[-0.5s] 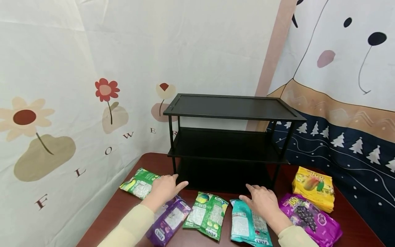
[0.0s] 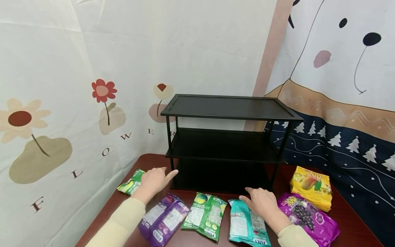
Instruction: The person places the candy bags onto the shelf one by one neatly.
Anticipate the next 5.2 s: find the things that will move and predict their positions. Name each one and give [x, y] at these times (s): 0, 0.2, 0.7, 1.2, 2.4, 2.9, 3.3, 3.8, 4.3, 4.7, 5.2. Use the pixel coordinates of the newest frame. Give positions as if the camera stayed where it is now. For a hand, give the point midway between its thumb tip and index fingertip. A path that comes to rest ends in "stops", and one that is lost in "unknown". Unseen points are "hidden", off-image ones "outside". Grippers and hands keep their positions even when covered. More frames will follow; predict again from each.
teal Fox's mint candy bag: [248, 224] [248, 224] [248, 224] [248, 224] [247, 222] [247, 222] [247, 221] [249, 215] [247, 200] [244, 197] [244, 204]
left hand: [165, 171] [162, 163] [163, 151] [165, 147] [166, 150] stops
right hand: [238, 195] [238, 196] [237, 196] [237, 197] [235, 208] [235, 208] [237, 205] [239, 195] [239, 186] [239, 186] [241, 204]

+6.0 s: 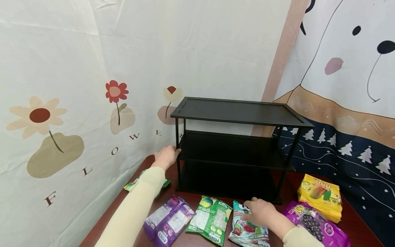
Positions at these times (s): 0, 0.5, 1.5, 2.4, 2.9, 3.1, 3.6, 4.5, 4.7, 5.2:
teal Fox's mint candy bag: [250, 225] [249, 225] [249, 225] [248, 224] [248, 224] [248, 223] [252, 207] [247, 183] [246, 179] [249, 165]

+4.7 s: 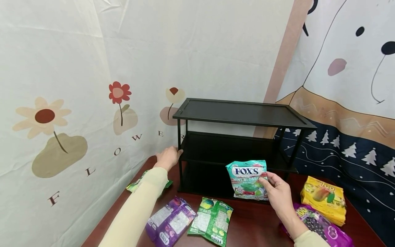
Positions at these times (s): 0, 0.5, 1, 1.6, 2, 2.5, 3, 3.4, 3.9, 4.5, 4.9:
teal Fox's mint candy bag: [248, 180] [251, 166] [256, 153] [261, 142] [264, 135] [267, 124] [272, 114] [275, 107] [271, 108] [265, 114] [266, 114]
right hand: [255, 175] [258, 162] [264, 149] [269, 136] [272, 129] [276, 116] [282, 105] [283, 98] [280, 98] [267, 99] [258, 117]

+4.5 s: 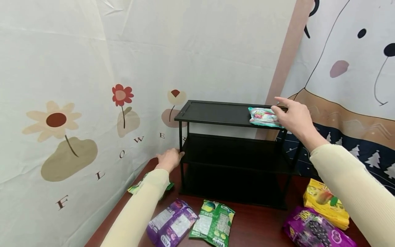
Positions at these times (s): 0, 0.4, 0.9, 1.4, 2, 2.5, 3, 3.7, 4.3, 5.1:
right hand: [268, 102] [259, 120] [258, 124] [257, 123] [254, 125] [253, 126] [252, 125] [252, 126] [260, 124] [287, 122]

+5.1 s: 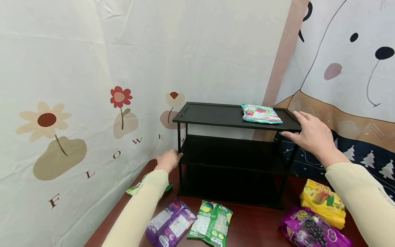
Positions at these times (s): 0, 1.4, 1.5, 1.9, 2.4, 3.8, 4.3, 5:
left hand: [174, 158] [174, 157] [174, 157] [175, 155] [174, 153] [193, 201] [199, 212] [209, 213]
right hand: [283, 122] [288, 158] [287, 160] [286, 164] [287, 164] unknown

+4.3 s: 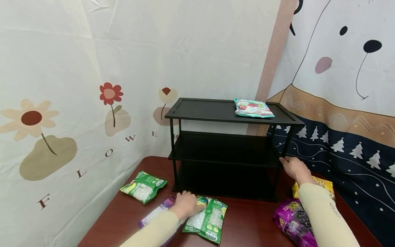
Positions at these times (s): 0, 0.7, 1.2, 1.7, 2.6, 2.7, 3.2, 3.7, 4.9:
green Fox's candy bag: [206, 219] [210, 220] [210, 216] [209, 203] [217, 202] [219, 204] [215, 217] [216, 216] [217, 223]
left hand: [194, 208] [203, 209] [205, 200] [209, 190] [214, 200] [217, 205] [212, 202] [212, 218] [220, 229]

